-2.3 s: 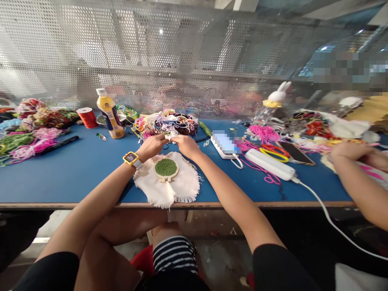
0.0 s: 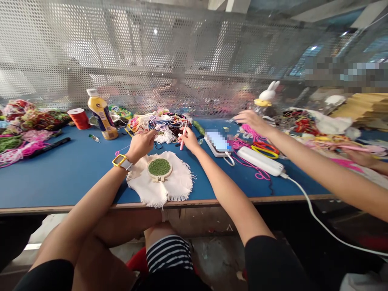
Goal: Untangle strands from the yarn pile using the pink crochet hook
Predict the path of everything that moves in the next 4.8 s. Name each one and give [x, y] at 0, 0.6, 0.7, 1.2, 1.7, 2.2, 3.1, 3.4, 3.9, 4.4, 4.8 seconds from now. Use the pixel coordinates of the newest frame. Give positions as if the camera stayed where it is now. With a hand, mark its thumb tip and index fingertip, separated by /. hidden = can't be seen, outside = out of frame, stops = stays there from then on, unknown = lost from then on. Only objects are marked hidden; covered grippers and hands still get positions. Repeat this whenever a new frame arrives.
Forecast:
pink crochet hook: [183, 137] [185, 134] [186, 133] [188, 132] [188, 131] [186, 130] [186, 130] [183, 131] [183, 131] [181, 131] [184, 129]
pink yarn strand: [119, 152] [120, 152] [120, 151] [122, 151] [121, 154] [123, 154] [171, 140] [172, 144] [171, 144] [168, 139] [173, 135]
left hand: [153, 137]/[156, 134] [155, 138]/[157, 136] [156, 139]/[159, 137] [157, 140]/[161, 138] [158, 141]/[162, 138] [158, 140]/[162, 137] [135, 113]/[130, 116] [135, 116]/[128, 122] [138, 117]/[131, 124] [161, 132]/[153, 134] [150, 127]/[149, 130]
right hand: [181, 135]/[180, 130] [217, 143]/[215, 134] [215, 134]/[215, 128] [191, 130]/[195, 126] [190, 130]/[197, 127] [189, 128]/[196, 127] [192, 127]/[193, 127] [189, 127]/[191, 127] [189, 128]/[190, 127] [187, 128]/[189, 128] [191, 127]/[193, 126]

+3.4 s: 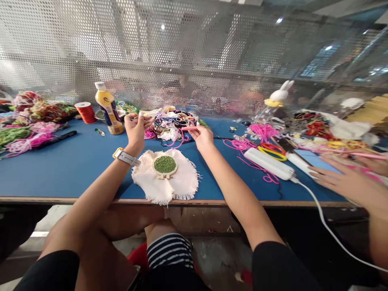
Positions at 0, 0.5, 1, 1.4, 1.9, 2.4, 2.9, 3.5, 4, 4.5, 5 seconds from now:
pink crochet hook: [190, 129] [190, 129] [188, 128] [191, 127] [183, 131] [189, 128] [188, 129] [173, 132] stops
pink yarn strand: [178, 141] [178, 142] [174, 136] [180, 132] [204, 127] [212, 120] [211, 114] [154, 122] [154, 124] [159, 127] [163, 137]
left hand: [142, 111]/[135, 117] [145, 112]/[138, 119] [168, 129]/[159, 130] [157, 123]/[156, 126] [171, 130]/[168, 135] [169, 130]/[166, 133] [173, 138]/[170, 133] [170, 128]/[169, 126] [168, 127]/[164, 132] [166, 125]/[162, 132] [167, 126]/[164, 129]
right hand: [196, 125]/[199, 125] [196, 125]/[198, 125] [194, 126]/[197, 126] [199, 124]/[201, 124] [186, 127]/[190, 129] [193, 123]/[200, 125] [188, 125]/[191, 118] [171, 134]/[166, 136] [172, 136]/[166, 134] [172, 136]/[165, 136] [175, 134]/[170, 133]

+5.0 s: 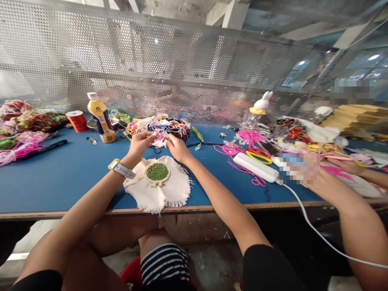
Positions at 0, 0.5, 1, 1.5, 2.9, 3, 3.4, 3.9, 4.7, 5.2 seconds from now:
pink crochet hook: [166, 139] [168, 140] [170, 138] [173, 135] [169, 146] [170, 147] [173, 147] [172, 145] stops
pink yarn strand: [155, 145] [158, 144] [155, 142] [152, 134] [157, 150] [156, 151] [153, 150] [154, 151] [150, 151] [148, 150]
left hand: [159, 134]/[156, 137] [163, 141]/[161, 141] [153, 133]/[154, 133] [156, 137]/[151, 130] [161, 145]/[163, 140] [160, 145]/[162, 141] [160, 140]/[159, 139] [161, 142]/[162, 136] [157, 139]/[155, 139] [152, 137]/[150, 137]
right hand: [167, 141]/[162, 141] [163, 138]/[171, 148] [167, 135]/[176, 147] [170, 133]/[177, 146] [167, 147]/[167, 147] [167, 147]/[167, 147] [166, 145]/[167, 146] [165, 144]/[164, 145] [166, 143]/[169, 146] [167, 142]/[171, 146]

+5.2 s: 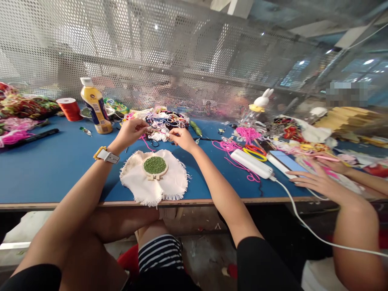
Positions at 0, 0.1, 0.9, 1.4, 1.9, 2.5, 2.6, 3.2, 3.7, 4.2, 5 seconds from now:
pink crochet hook: [173, 137] [173, 137] [172, 138] [173, 136] [173, 137] [175, 135] [175, 135] [179, 134] [181, 132] [178, 133] [189, 141]
pink yarn strand: [146, 142] [146, 142] [148, 144] [150, 145] [146, 147] [141, 140] [140, 138] stops
left hand: [150, 129]/[148, 129] [149, 129]/[147, 129] [159, 136]/[159, 137] [159, 136]/[162, 134] [155, 133]/[157, 133] [140, 124]/[140, 124] [138, 124]/[139, 123] [135, 123]/[137, 119] [117, 117]/[119, 113] unknown
right hand: [166, 135]/[169, 139] [166, 135]/[169, 139] [164, 137]/[166, 141] [163, 136]/[166, 141] [166, 137]/[168, 140] [169, 136]/[170, 139] [169, 136]/[170, 139] [176, 131]/[176, 136] [180, 131]/[174, 130] [171, 130]/[172, 136] [173, 137]/[165, 132]

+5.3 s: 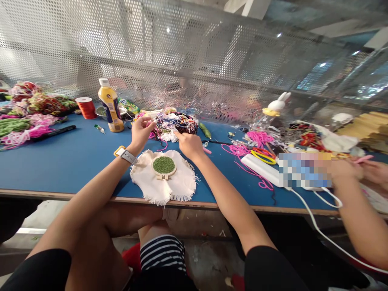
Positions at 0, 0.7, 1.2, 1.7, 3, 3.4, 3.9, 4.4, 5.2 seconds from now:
pink crochet hook: [197, 145] [200, 144] [199, 143] [197, 145] [187, 128] [179, 131] [182, 135] [182, 134] [179, 139]
pink yarn strand: [152, 135] [150, 135] [151, 135] [152, 138] [137, 138] [158, 132] [163, 132] [163, 134] [163, 137]
left hand: [155, 123]/[153, 120] [151, 120]/[151, 122] [155, 115]/[154, 118] [155, 117]/[155, 120] [145, 105]/[144, 109] [170, 130]/[169, 130] [169, 134]/[166, 135] [164, 133]/[167, 133] [168, 135]/[170, 133]
right hand: [182, 139]/[174, 132] [185, 140]/[178, 136] [185, 139]/[178, 132] [184, 137]/[177, 130] [187, 131]/[181, 120] [181, 134]/[173, 128] [181, 136]/[177, 135] [180, 134]/[175, 134] [176, 138]/[175, 145]

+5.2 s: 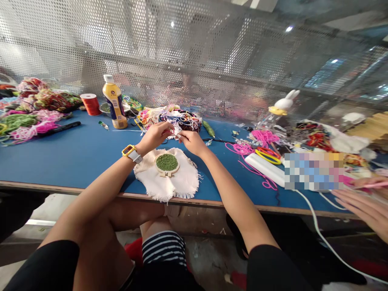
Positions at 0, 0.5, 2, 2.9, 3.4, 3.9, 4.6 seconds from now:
pink crochet hook: [183, 137] [191, 134] [185, 136] [181, 134] [176, 128] [174, 122] [202, 125]
pink yarn strand: [167, 134] [152, 133] hidden [162, 139] [159, 136] [159, 133] [169, 142]
left hand: [172, 133]/[174, 130] [153, 123]/[155, 123] unknown
right hand: [179, 136]/[178, 142] [187, 131]/[184, 136] [183, 138]/[177, 136] [187, 136]/[188, 128] [195, 131]/[196, 132] unknown

